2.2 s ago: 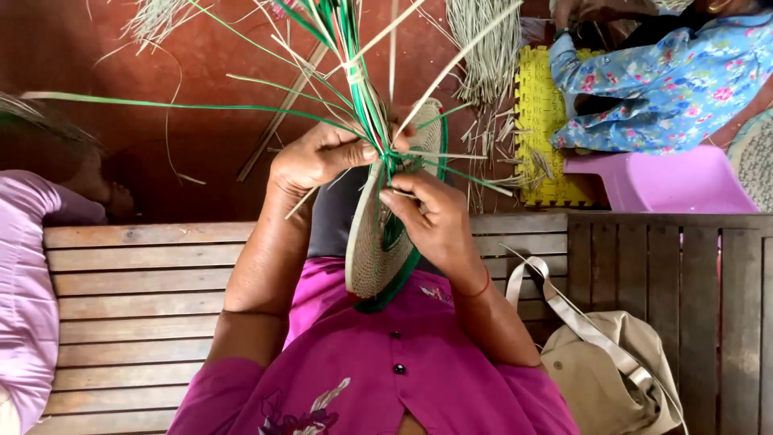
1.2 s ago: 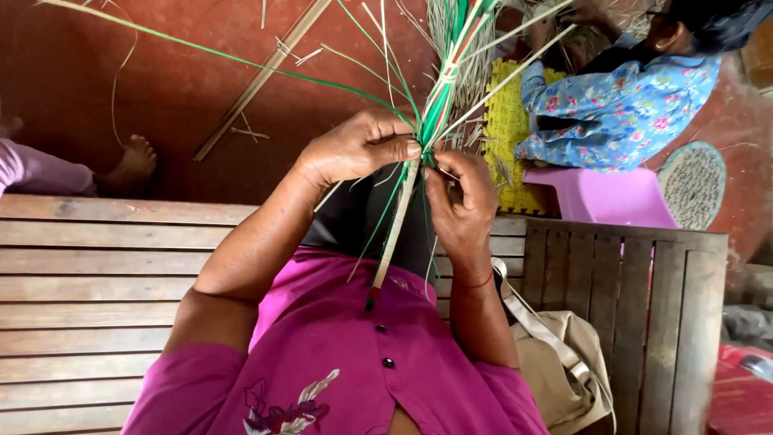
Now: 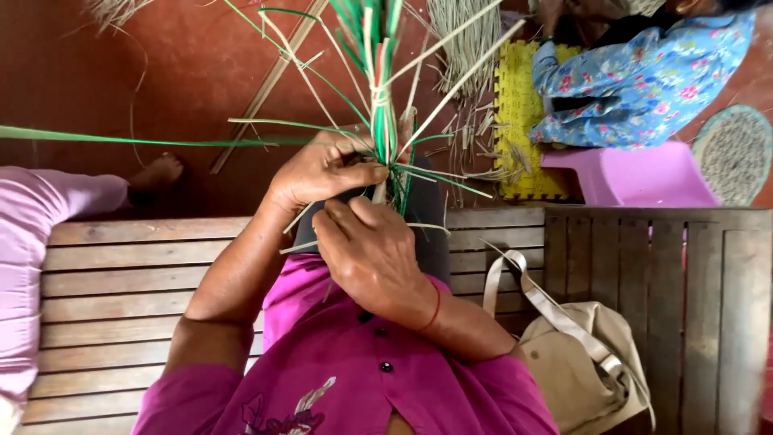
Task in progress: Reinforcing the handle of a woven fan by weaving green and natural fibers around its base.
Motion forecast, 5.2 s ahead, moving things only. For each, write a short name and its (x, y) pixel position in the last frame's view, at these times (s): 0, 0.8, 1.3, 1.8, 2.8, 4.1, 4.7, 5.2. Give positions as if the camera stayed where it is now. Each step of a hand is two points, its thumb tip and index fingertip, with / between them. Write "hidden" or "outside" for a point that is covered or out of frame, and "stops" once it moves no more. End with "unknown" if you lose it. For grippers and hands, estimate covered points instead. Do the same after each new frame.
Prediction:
round woven fan with green and natural fiber handle: (389, 188) (375, 211) (375, 206) (367, 204) stops
left hand: (390, 183)/(399, 165) (376, 169)/(389, 160) (353, 164)/(334, 171) (350, 151)/(368, 146) (373, 148)/(358, 163) (369, 155)/(355, 164) (377, 147)/(374, 149) (369, 144)/(372, 146)
right hand: (323, 222)/(320, 226) (374, 198)/(376, 186) (392, 170)/(389, 134) (686, 146)/(662, 139) (380, 159)/(371, 154) (413, 104)/(406, 98) (359, 136)/(353, 139) (391, 153)/(384, 156)

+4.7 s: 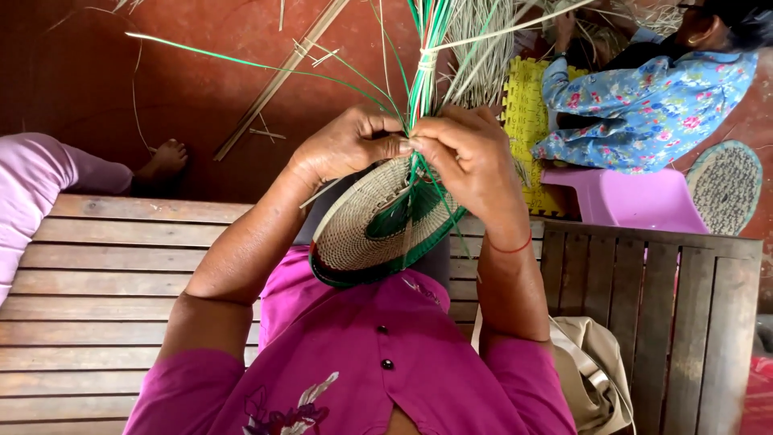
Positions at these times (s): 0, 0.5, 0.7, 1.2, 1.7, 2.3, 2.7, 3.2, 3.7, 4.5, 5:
left hand: (414, 151)/(411, 152) (406, 147)/(408, 149) (410, 148)/(412, 148) (422, 142)/(416, 147) (418, 148)/(416, 153) (415, 156)/(420, 158) (421, 159)/(402, 168) (411, 148)/(399, 157) (429, 151)/(412, 158) (429, 165)/(430, 165) (423, 173)/(422, 177)
right hand: (412, 136)/(406, 138) (438, 156)/(432, 158) (453, 157)/(445, 163) (401, 197)/(393, 190) (427, 166)/(423, 161) (422, 127)/(418, 132) (458, 124)/(446, 127) (427, 130)/(426, 132) (408, 202)/(396, 209) (423, 174)/(418, 170) (427, 186)/(424, 187)

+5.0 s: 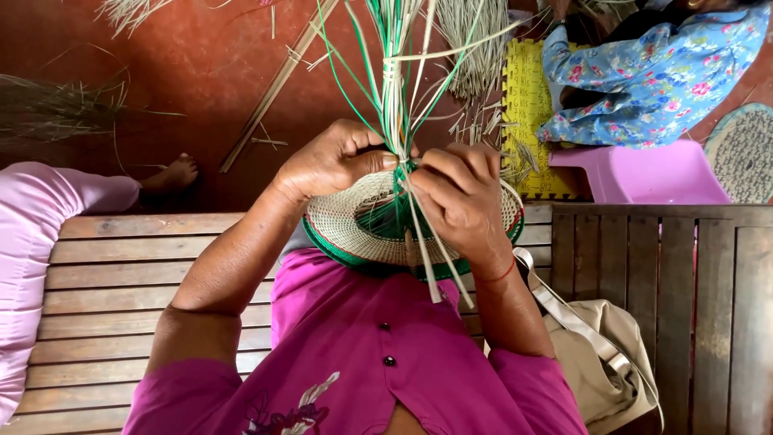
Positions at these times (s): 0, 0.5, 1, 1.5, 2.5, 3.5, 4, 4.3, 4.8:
round woven fan with green and natural fiber handle: (399, 205) (399, 212) (400, 212) (404, 208) (397, 208) (402, 202) (407, 213) (416, 217) (414, 212)
left hand: (407, 163)/(406, 168) (400, 177)/(406, 176) (406, 172)/(403, 173) (404, 168)/(396, 176) (384, 172)/(350, 182) (390, 135)/(407, 126) (405, 150)/(413, 159) (401, 161)/(419, 133) (405, 152)/(424, 134)
right hand: (410, 177)/(407, 178) (411, 177)/(409, 177) (406, 162)/(401, 167) (429, 141)/(411, 139) (401, 173)/(394, 172) (409, 239)/(414, 209) (423, 164)/(421, 150) (432, 133)/(432, 132) (441, 138)/(428, 131)

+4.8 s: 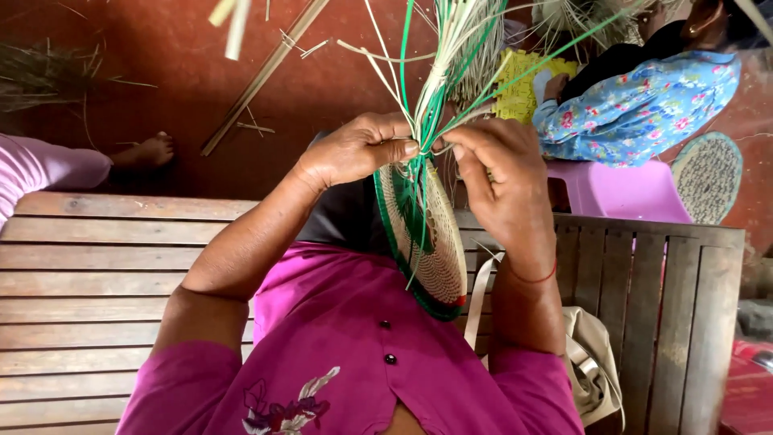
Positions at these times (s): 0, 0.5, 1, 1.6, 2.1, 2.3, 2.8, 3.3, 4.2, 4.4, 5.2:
round woven fan with green and natural fiber handle: (420, 214) (421, 214) (424, 213) (425, 208) (426, 207) (427, 206) (405, 205) (417, 209) (422, 206) (420, 205) (365, 183)
left hand: (413, 153)/(433, 137) (426, 151)/(430, 145) (426, 149)/(429, 146) (427, 145)/(423, 154) (431, 144)/(415, 156) (429, 143)/(427, 150) (424, 143)/(417, 150) (425, 149)/(408, 157) (419, 139)/(417, 148) (417, 139)/(417, 145) (397, 120)/(423, 92)
right hand: (456, 143)/(445, 135) (445, 137)/(454, 137) (439, 139)/(445, 134) (438, 141)/(435, 134) (453, 129)/(455, 115) (437, 136)/(440, 127) (407, 192)/(400, 199) (443, 185)/(440, 164) (431, 142)/(419, 132) (429, 143)/(417, 134) (382, 210)/(373, 195)

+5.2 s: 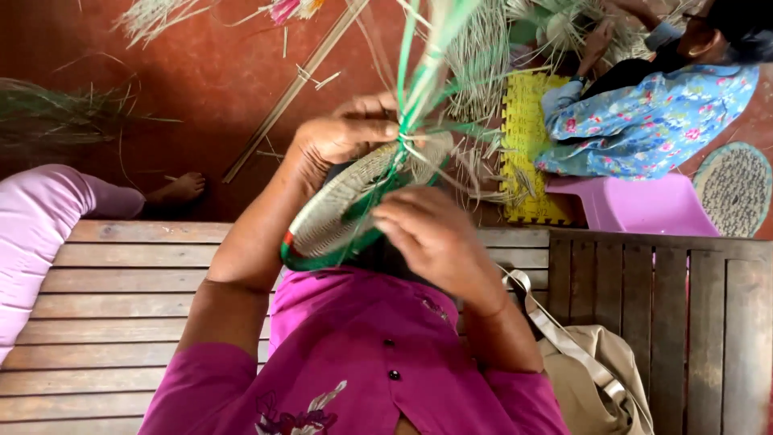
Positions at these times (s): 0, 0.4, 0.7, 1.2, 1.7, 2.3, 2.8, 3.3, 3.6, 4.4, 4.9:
round woven fan with green and natural fiber handle: (372, 196) (374, 204) (366, 206) (365, 209) (360, 208) (356, 208) (360, 209) stops
left hand: (400, 135)/(424, 109) (398, 155)/(415, 125) (375, 150)/(392, 134) (371, 160)/(379, 147) (360, 154)/(367, 146) (361, 152)/(356, 159) (368, 151)/(367, 158) stops
right hand: (386, 219)/(377, 205) (424, 155)/(420, 141) (411, 155)/(406, 154) (393, 120)/(396, 119) (397, 139)/(392, 120) (395, 153)/(392, 150) (393, 144)/(394, 132) (394, 148)/(397, 132) (380, 155)/(384, 143) (382, 164)/(374, 159) (390, 157)/(391, 152)

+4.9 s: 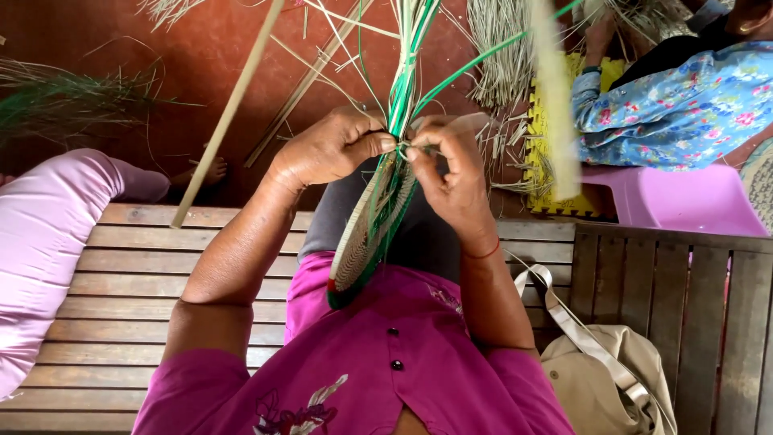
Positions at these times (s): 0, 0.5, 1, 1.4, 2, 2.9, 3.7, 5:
left hand: (393, 139)/(381, 152) (387, 142)/(397, 141) (394, 143)/(395, 148) (408, 147)/(411, 149) (400, 137)/(398, 146) (414, 148)/(426, 142) (420, 151)/(407, 161) (403, 156)/(390, 170)
right hand: (410, 148)/(411, 143) (400, 168)/(417, 158) (409, 160)/(405, 151) (403, 133)/(401, 138) (439, 172)/(427, 172) (420, 150)/(411, 150) (437, 112)/(426, 97) (382, 191)/(408, 151)

